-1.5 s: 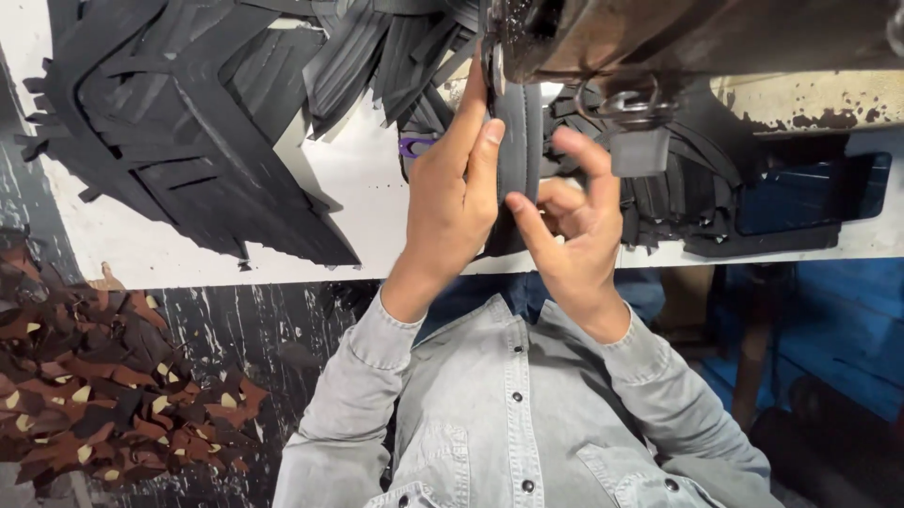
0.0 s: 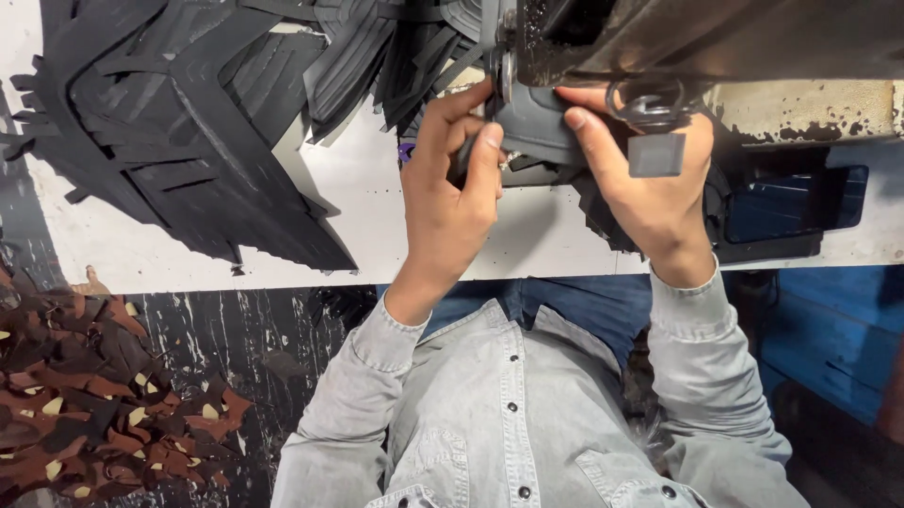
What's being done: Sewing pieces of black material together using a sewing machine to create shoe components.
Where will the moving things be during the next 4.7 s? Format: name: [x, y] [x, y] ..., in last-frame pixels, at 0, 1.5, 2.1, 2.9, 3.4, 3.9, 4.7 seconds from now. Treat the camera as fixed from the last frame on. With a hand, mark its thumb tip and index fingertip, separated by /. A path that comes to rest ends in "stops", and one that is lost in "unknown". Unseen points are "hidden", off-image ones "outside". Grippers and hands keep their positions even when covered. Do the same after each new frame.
black V-shaped stitched strap: [531, 124] [482, 25] hidden hidden hidden hidden hidden
plain black V-shaped piece: hidden [709, 109] [504, 211] [504, 184] [523, 115] [500, 114] [495, 25]
left hand: [495, 132]/[492, 103] [486, 79]/[487, 36] [489, 176]/[484, 119] [494, 193]/[474, 128] [496, 116]/[483, 70] [483, 159]/[468, 100] [489, 81]/[477, 38]
right hand: [575, 118]/[569, 96] [687, 137]/[719, 132] [495, 267]/[508, 253] [547, 200]/[551, 186] [572, 117]/[567, 98] [528, 143]/[535, 104] [542, 120]/[539, 99]

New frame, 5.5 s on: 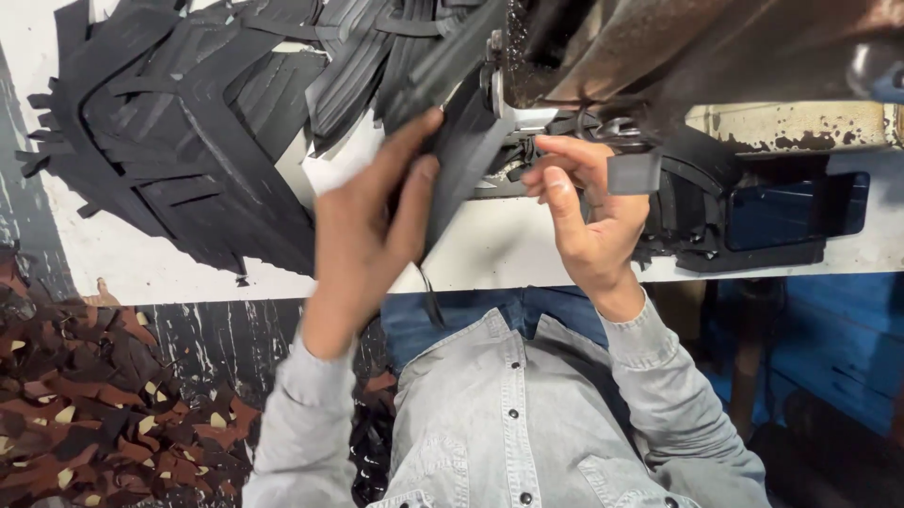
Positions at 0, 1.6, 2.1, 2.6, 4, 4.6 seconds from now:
purple-handled thread snips: hidden hidden hidden hidden [419, 192] [459, 218]
black V-shaped strap with tab: [459, 162] [496, 172] [497, 182] [387, 204] [298, 257] [298, 257]
left hand: [438, 168]/[441, 124] [475, 194]/[457, 127] [507, 158]/[479, 86] [372, 239]/[349, 191] [449, 224]/[465, 197] [459, 212]/[451, 199]
right hand: [550, 173]/[548, 140] [627, 162]/[623, 146] unknown

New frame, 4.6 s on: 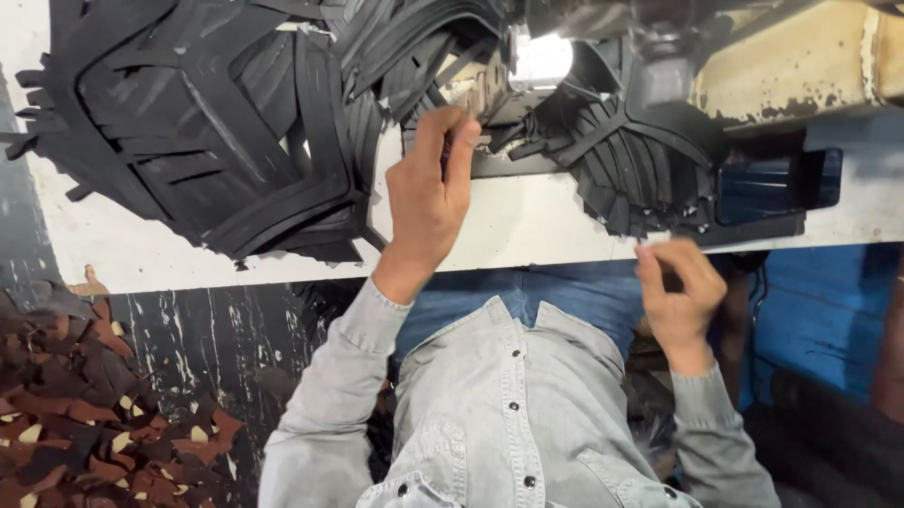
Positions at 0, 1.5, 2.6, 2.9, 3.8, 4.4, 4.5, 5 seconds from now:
purple-handled thread snips: [477, 143] [552, 183] [468, 104] [473, 102] [443, 119] [489, 175] [484, 170] [465, 170]
black V-shaped strap with tab: [328, 176] [328, 176] [328, 176] [328, 176] [328, 176] [328, 176] [328, 176] [318, 143]
left hand: [479, 133]/[470, 121] [570, 200]/[549, 153] [508, 81]/[488, 70] [507, 79]/[489, 59] [474, 83]/[447, 33] [520, 176]/[461, 123] [499, 177]/[462, 135] [320, 97]/[290, 62]
right hand: [646, 247]/[646, 244] [588, 152]/[582, 149] [571, 113]/[571, 110] [571, 90]/[564, 84] [610, 66]/[608, 41] [611, 159]/[608, 161] [619, 163]/[612, 159] [562, 190]/[549, 183]

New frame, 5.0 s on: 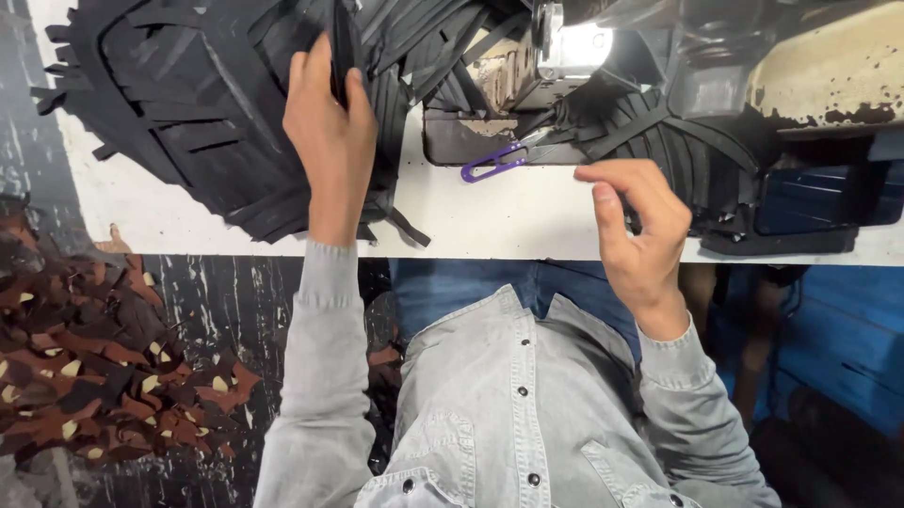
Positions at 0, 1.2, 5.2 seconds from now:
black V-shaped strap with tab: [353, 120] [496, 100] [537, 186]
left hand: [358, 73]/[331, 35] [481, 81]/[505, 39] [519, 118]/[501, 43]
right hand: [599, 184]/[586, 175] [583, 108]/[587, 94] [845, 316]/[724, 267]

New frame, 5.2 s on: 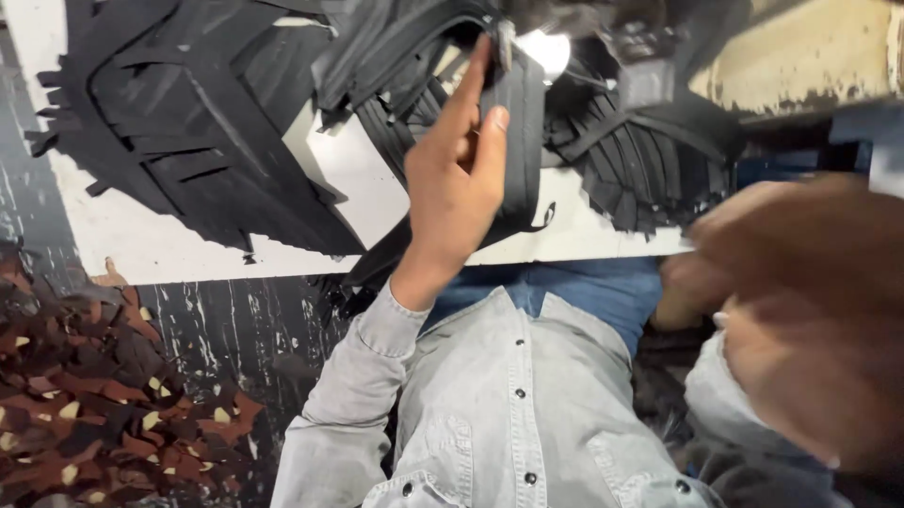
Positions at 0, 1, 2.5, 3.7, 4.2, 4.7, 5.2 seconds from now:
black V-shaped strap with tab: [520, 176] [540, 158] [524, 56] [509, 72] [506, 102] [515, 113] [513, 57]
left hand: [499, 112]/[476, 41] [515, 118]/[489, 33] [497, 72]/outside [484, 72]/[489, 30] [497, 133]/[477, 60] [502, 153]/[476, 84] [502, 137]/[479, 66]
right hand: [800, 268]/[691, 234] [552, 95]/[552, 72] [545, 102]/[545, 82] [573, 73]/[564, 36] [537, 98]/[544, 68] [540, 95]/[541, 74] [544, 92]/[542, 70]

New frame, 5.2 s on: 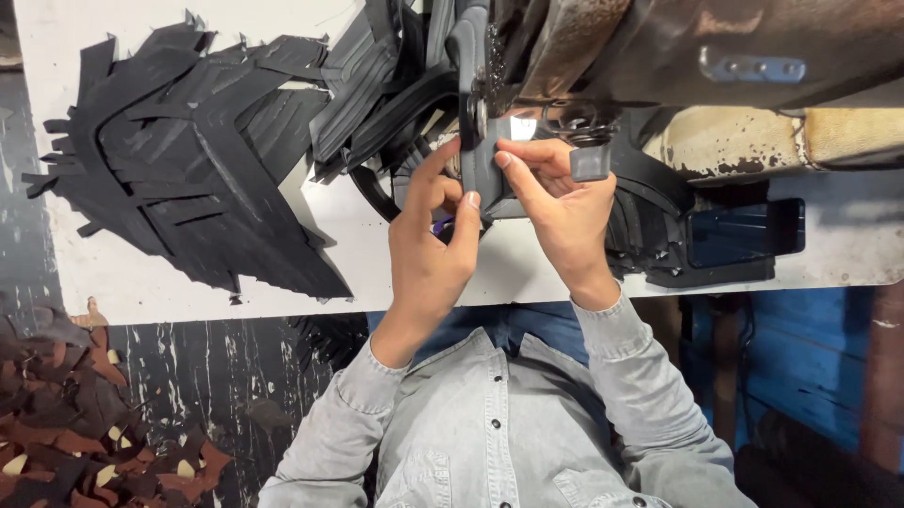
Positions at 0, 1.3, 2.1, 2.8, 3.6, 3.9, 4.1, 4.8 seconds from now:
black V-shaped strap with tab: [480, 134] [443, 92] hidden hidden hidden hidden hidden hidden
plain black V-shaped piece: hidden [641, 137] [469, 239] [472, 247] [477, 220] [475, 188] [476, 161] [472, 155]
left hand: [474, 198]/[452, 141] [471, 164]/[461, 157] [468, 210]/[458, 151] [461, 176]/[456, 128] [465, 239]/[454, 187] [465, 210]/[449, 161] [460, 179]/[454, 152] [470, 194]/[448, 142]
right hand: [509, 161]/[506, 142] [624, 176]/[654, 173] [557, 126]/[520, 109] [496, 279]/[500, 265] [514, 251]/[511, 231] [515, 204]/[510, 183] [514, 170]/[509, 150] [496, 175]/[504, 138]

